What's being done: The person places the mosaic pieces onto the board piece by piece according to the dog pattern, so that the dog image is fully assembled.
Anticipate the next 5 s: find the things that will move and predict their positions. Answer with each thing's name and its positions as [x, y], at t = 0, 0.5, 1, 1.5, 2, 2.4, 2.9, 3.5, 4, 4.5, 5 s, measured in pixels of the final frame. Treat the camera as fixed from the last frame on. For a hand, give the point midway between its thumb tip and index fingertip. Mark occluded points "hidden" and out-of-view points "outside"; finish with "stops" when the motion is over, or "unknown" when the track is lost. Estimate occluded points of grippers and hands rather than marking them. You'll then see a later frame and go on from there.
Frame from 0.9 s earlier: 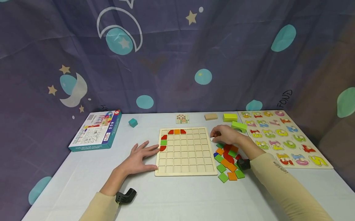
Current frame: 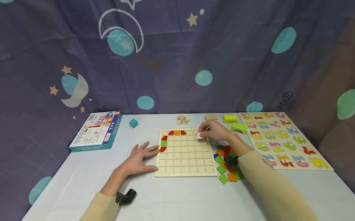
white round eye tile: [200, 136] [182, 135] [171, 137] stops
white round eye tile: hidden [219, 135] [219, 135] [219, 135] [219, 135] [219, 135] hidden hidden [219, 134] [218, 134] [203, 133]
right hand: [205, 135] [186, 134] [175, 136] [175, 137] [175, 138] [181, 134] [202, 130] [220, 134] [223, 136] [222, 134] [208, 133]

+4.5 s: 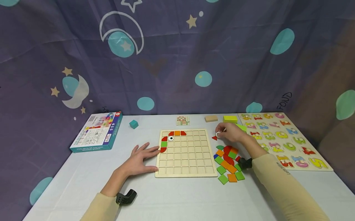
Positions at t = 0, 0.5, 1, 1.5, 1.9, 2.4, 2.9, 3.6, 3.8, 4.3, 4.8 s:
white round eye tile: [218, 134] [203, 134] [188, 136] [183, 138] stops
small red triangle tile: [215, 138] [215, 138] [215, 138] [215, 138] [215, 138] [215, 138] [215, 138] [214, 138] [214, 138] [211, 137] [195, 135]
right hand: [222, 134] [208, 134] [192, 135] [188, 137] [188, 138] [196, 133] [215, 134] [220, 138] [220, 139] [215, 136] [199, 134]

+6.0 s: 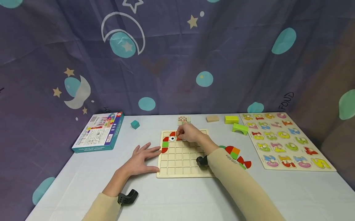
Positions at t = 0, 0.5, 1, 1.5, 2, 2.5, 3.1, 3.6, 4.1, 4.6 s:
red quarter-circle tile: [230, 149] [230, 149] [230, 149] [230, 149] [230, 149] [230, 149] [231, 149] [234, 150] [233, 147] [215, 141]
right hand: [183, 138] [182, 139] [189, 135] [215, 135] [227, 143] [233, 150] [236, 151] [239, 152] [237, 148] [220, 141]

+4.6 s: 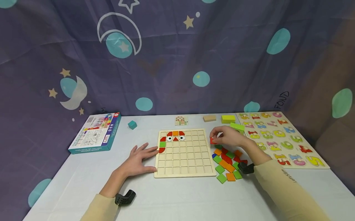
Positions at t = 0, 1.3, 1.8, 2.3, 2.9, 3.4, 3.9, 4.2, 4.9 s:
red quarter-circle tile: [212, 141] [182, 142] stops
right hand: [217, 141] [186, 143] [186, 144] [191, 138] [217, 141] [228, 150] [228, 153] stops

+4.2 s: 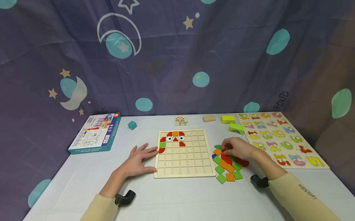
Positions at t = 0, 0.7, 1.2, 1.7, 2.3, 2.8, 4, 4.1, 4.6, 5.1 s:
red quarter-circle tile: [225, 150] [225, 151] [213, 144] [199, 145] [195, 147] [185, 148] [182, 150] stops
right hand: [228, 153] [229, 153] [216, 145] [204, 145] [199, 146] [190, 147] [188, 150] [188, 149] [202, 143] [224, 147]

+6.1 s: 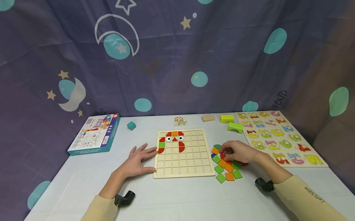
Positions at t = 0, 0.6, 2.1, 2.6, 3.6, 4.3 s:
red quarter-circle tile: [223, 156] [220, 150] [170, 143] stops
right hand: [226, 158] [224, 149] [175, 142] [173, 143] [172, 146] [196, 136]

